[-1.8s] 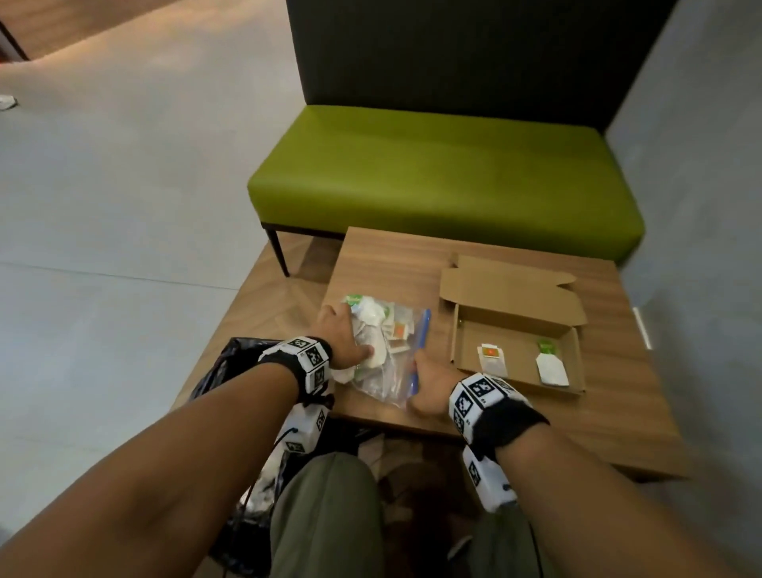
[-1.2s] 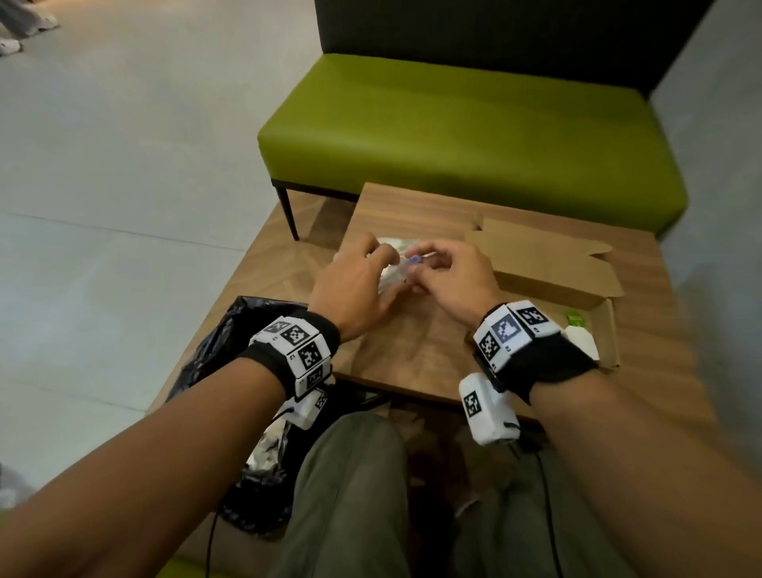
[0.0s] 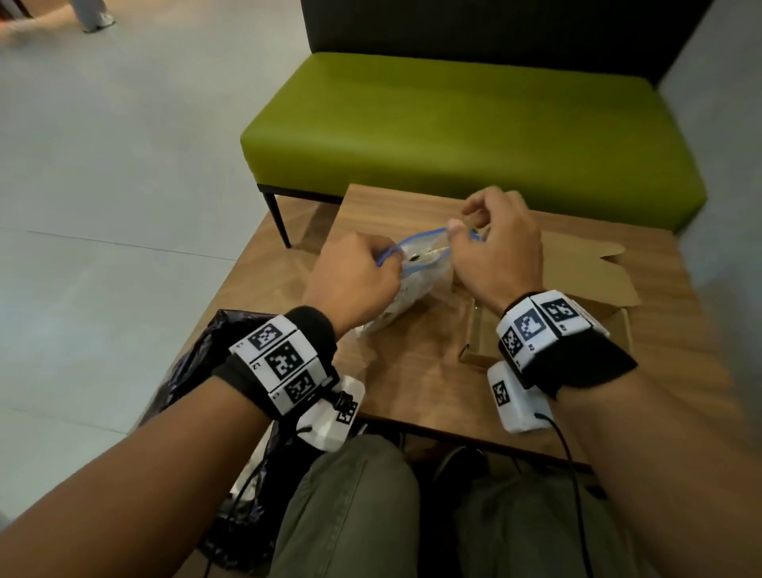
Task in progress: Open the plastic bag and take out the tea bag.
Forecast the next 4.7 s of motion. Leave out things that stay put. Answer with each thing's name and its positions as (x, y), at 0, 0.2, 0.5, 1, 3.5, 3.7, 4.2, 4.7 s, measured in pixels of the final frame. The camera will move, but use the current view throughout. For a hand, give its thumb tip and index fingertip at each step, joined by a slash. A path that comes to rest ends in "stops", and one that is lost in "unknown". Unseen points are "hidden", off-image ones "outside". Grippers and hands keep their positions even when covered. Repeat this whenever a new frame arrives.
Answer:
clear zip plastic bag with blue seal: (413, 277) (403, 272) (386, 313) (393, 318) (392, 300) (386, 292) (440, 283) (440, 283)
bunch of white tea bags: hidden hidden hidden hidden (437, 286) (453, 275) (526, 244) (595, 272)
left hand: (398, 247)/(398, 267) (386, 218)/(397, 226) (417, 276)/(396, 273) (418, 258)/(393, 281) (359, 284)/(362, 286) (347, 271)/(352, 275) (516, 224)/(508, 240) (581, 283)/(564, 271)
right hand: (454, 226)/(458, 219) (419, 245)/(426, 252) (403, 272)/(397, 279) (410, 325)/(409, 308) (422, 290)/(438, 300) (430, 262)/(436, 280) (502, 227)/(507, 230) (581, 226)/(563, 248)

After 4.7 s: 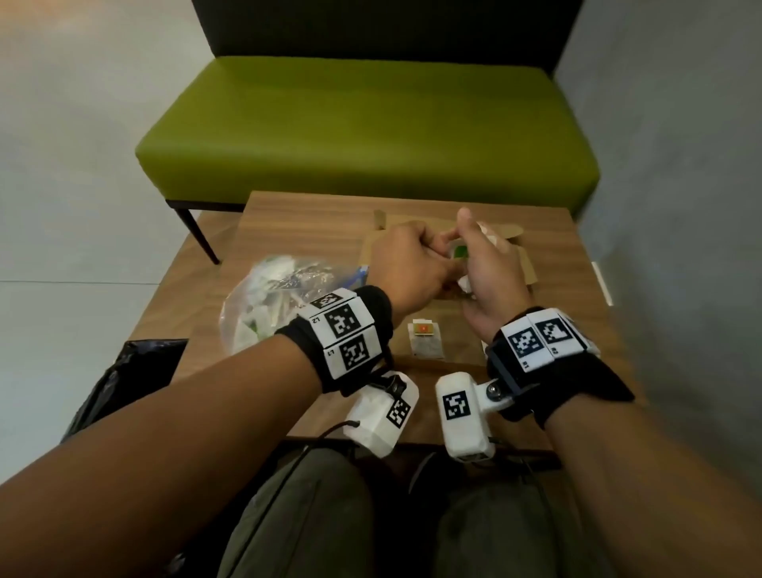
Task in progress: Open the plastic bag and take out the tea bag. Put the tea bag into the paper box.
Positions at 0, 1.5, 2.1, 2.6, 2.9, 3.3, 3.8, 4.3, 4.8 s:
tea bag with orange tag: (425, 338) (429, 289) (425, 272) (426, 263) (419, 264) (416, 272) (397, 287) stops
bunch of white tea bags: (474, 255) (490, 281) (469, 260) (467, 262) (463, 263) (457, 266) (461, 295) (426, 287) (429, 284)
left hand: (463, 268)/(444, 258) (430, 294)/(422, 273) (414, 247)/(415, 252) (415, 249)/(414, 256) (408, 238)/(410, 250) (420, 255)/(413, 260) (401, 278)/(395, 275) (395, 271)/(392, 271) (391, 270)/(388, 267)
right hand: (457, 211)/(443, 235) (475, 281)/(461, 275) (432, 248)/(436, 253) (431, 256)/(441, 253) (422, 260)/(433, 244) (415, 266)/(425, 266) (426, 301)/(433, 302) (400, 285)/(401, 291) (405, 284)/(410, 286)

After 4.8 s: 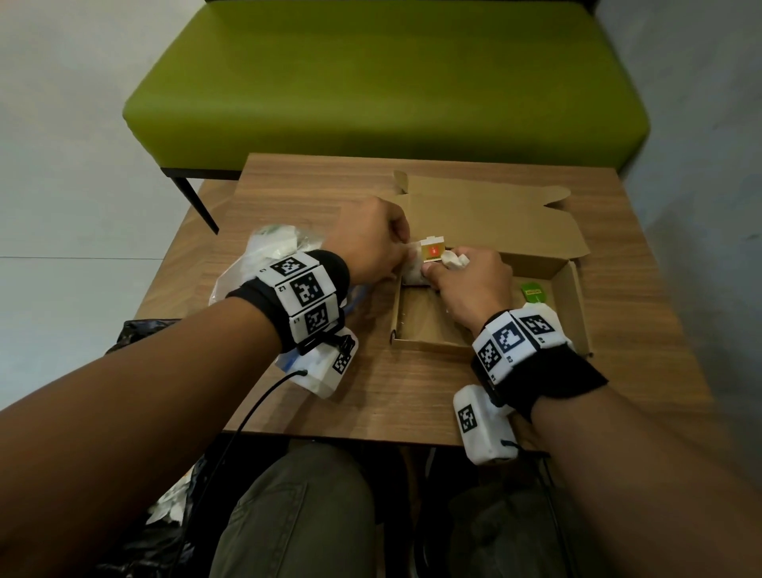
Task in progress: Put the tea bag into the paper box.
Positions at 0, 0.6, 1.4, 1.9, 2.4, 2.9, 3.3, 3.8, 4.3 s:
tea bag with orange tag: (420, 263) (426, 267) (422, 269) (423, 267) (432, 270) (442, 274) stops
tea bag with green tag: (538, 310) (538, 310) (538, 310) (538, 310) (538, 310) (538, 310) (546, 316) (531, 275) (504, 239)
bunch of white tea bags: (455, 260) (472, 254) (467, 256) (467, 254) (576, 236) (607, 289) (608, 289) (576, 252) (563, 227)
left hand: (410, 244)/(407, 240) (412, 239)/(415, 241) (413, 230)/(413, 237) (409, 229)/(410, 233) (495, 236)/(482, 242) (563, 327)/(529, 305) (549, 324)/(536, 312) (542, 270)/(532, 247) (511, 216)/(506, 231)
right hand: (427, 259)/(432, 262) (442, 248)/(446, 266) (430, 259)/(435, 270) (435, 254)/(444, 267) (532, 231)/(544, 250) (575, 295)/(583, 298) (576, 288)/(585, 294) (532, 242)/(538, 254) (522, 201)/(521, 211)

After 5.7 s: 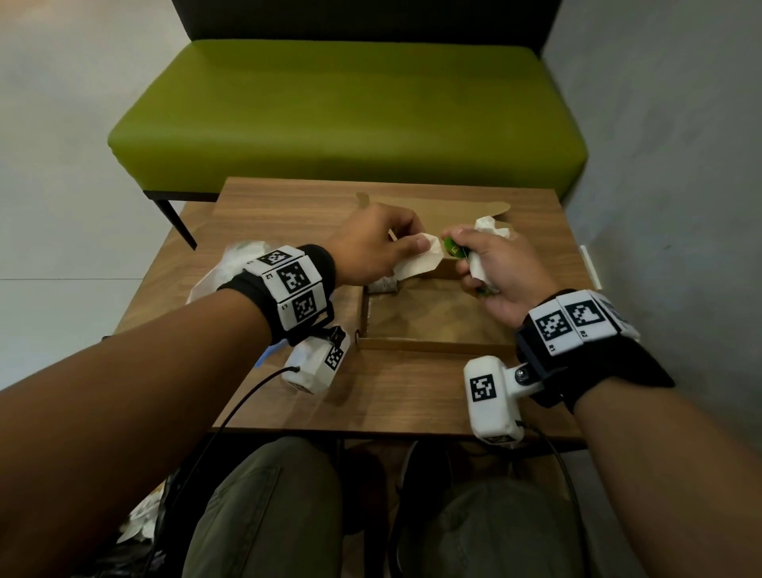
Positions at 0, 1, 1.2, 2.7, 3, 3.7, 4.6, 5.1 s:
tea bag with green tag: (419, 256) (444, 253) (460, 261) (497, 275) (482, 273) stops
bunch of white tea bags: (486, 243) (487, 249) (508, 250) (547, 273) (513, 258) (471, 265) (479, 266) (507, 265)
tea bag with green tag: hidden hidden hidden hidden hidden hidden (439, 219) (423, 218)
left hand: (427, 236)/(421, 248) (445, 238)/(443, 242) (462, 252)/(460, 252) (479, 270)/(462, 258) (507, 235)/(491, 248) (460, 289)/(457, 255) (424, 213)/(427, 223) (418, 210)/(423, 215)
right hand: (453, 233)/(446, 236) (448, 236)/(455, 244) (472, 238)/(478, 251) (517, 262)/(519, 279) (543, 204)/(496, 232) (468, 219)/(450, 236) (459, 262)/(460, 249) (483, 246)/(486, 234)

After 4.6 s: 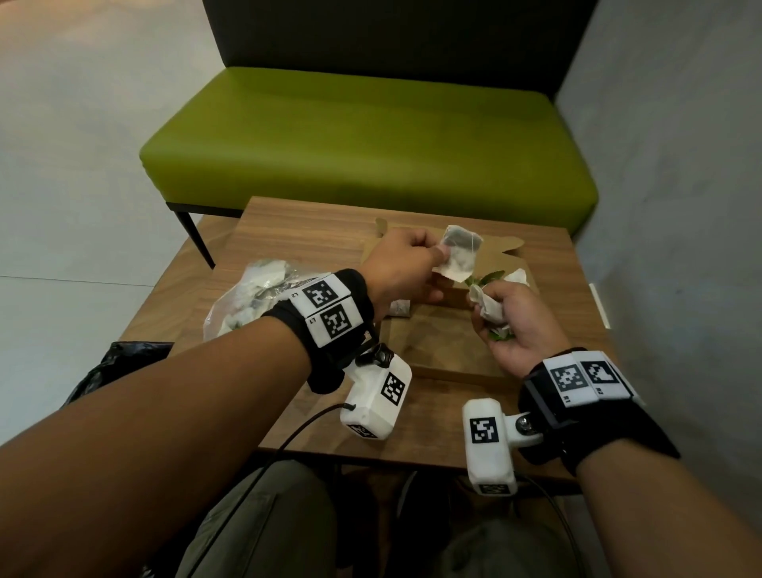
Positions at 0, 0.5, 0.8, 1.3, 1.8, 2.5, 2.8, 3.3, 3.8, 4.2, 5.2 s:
bunch of white tea bags: (494, 300) (523, 301) (518, 299) (488, 301) (490, 299) (459, 303) (470, 290) (480, 275) (493, 270) (495, 272) (484, 272)
tea bag with green tag: (460, 253) (444, 251) (449, 271) (455, 255) (468, 247) (426, 248) (421, 254) (431, 285) (427, 280) (434, 278) (433, 270)
left hand: (445, 246)/(447, 256) (440, 243)/(444, 248) (450, 260)/(447, 261) (450, 246)/(452, 238) (454, 227)/(452, 238) (416, 225)/(417, 233) (411, 230)/(411, 233) (431, 267)/(436, 270) (433, 276)/(430, 281) (441, 269)/(444, 278) (442, 263)/(433, 256)
right hand: (475, 295)/(476, 282) (499, 281)/(503, 270) (520, 258)/(495, 266) (448, 272)/(450, 282) (446, 281)/(455, 270) (418, 289)/(427, 310) (433, 269)/(425, 276) (440, 268)/(441, 251) (450, 258)/(453, 255) (461, 257)/(458, 258) (447, 258)/(445, 259)

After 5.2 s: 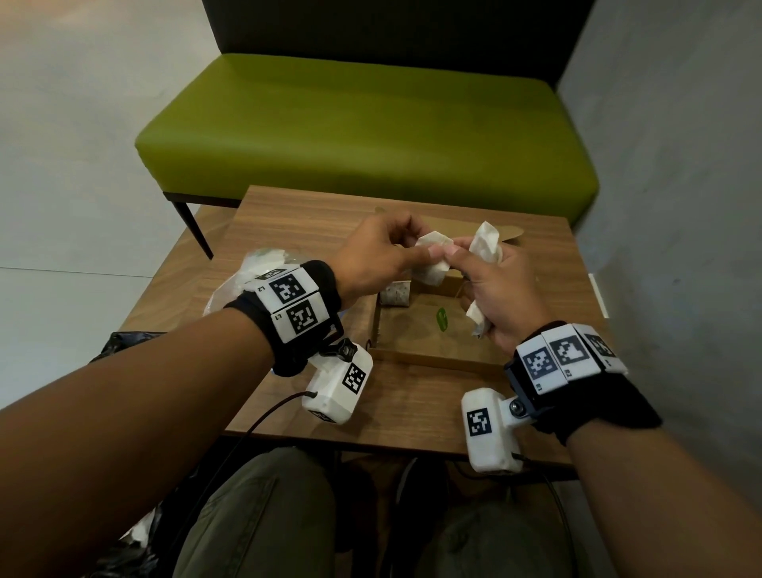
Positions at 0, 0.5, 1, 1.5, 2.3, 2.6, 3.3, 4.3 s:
bunch of white tea bags: (483, 260) (511, 259) (535, 273) (553, 308) (540, 310) (536, 306) (551, 311) (553, 339)
tea bag with green tag: (432, 257) (476, 242) (490, 281) (504, 303) (508, 309) (508, 309) (508, 309) hidden
tea bag with green tag: hidden hidden hidden hidden hidden hidden (503, 272) (501, 312)
left hand: (441, 251)/(432, 243) (470, 249)/(469, 244) (483, 274)/(479, 273) (494, 300)/(492, 299) (519, 278)/(534, 276) (528, 284)/(528, 286) (503, 260)/(500, 260) (501, 293)/(491, 296)
right hand: (446, 246)/(445, 247) (469, 235)/(470, 255) (502, 252)/(495, 257) (522, 281)/(512, 299) (504, 301)/(499, 300) (493, 301)/(489, 292) (521, 261)/(522, 256) (523, 310)/(519, 313)

